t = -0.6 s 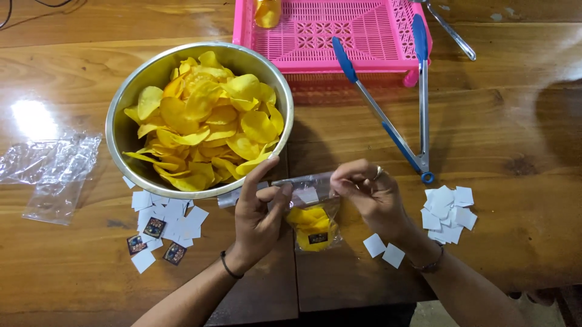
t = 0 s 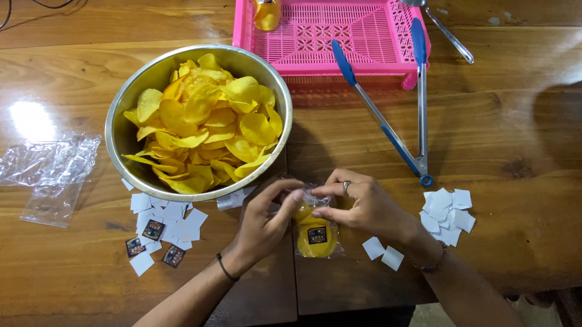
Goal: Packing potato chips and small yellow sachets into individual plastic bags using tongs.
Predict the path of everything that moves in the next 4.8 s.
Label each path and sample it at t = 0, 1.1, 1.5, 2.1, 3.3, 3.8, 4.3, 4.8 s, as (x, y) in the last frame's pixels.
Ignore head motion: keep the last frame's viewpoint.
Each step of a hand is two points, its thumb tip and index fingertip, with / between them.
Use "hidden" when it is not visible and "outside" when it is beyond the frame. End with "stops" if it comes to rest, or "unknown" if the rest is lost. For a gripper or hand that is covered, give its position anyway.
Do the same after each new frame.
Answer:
left hand: (302, 192)/(306, 180) (301, 182)/(308, 186) (297, 186)/(303, 185) (294, 182)/(301, 186) (285, 206)/(298, 197) (321, 220)/(311, 183) (320, 220)/(306, 171) (320, 212)/(307, 171)
right hand: (316, 213)/(310, 195) (318, 182)/(316, 196) (318, 179)/(311, 187) (315, 178)/(309, 187) (320, 195)/(308, 196) (345, 175)/(336, 173) (338, 173)/(323, 182) (318, 196)/(306, 173)

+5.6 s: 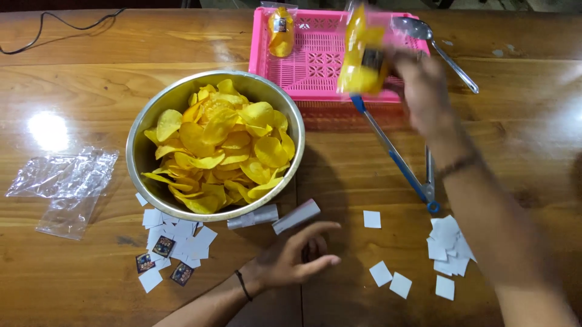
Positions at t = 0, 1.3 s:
right hand: (386, 46)/(371, 53) (319, 18)/(323, 27)

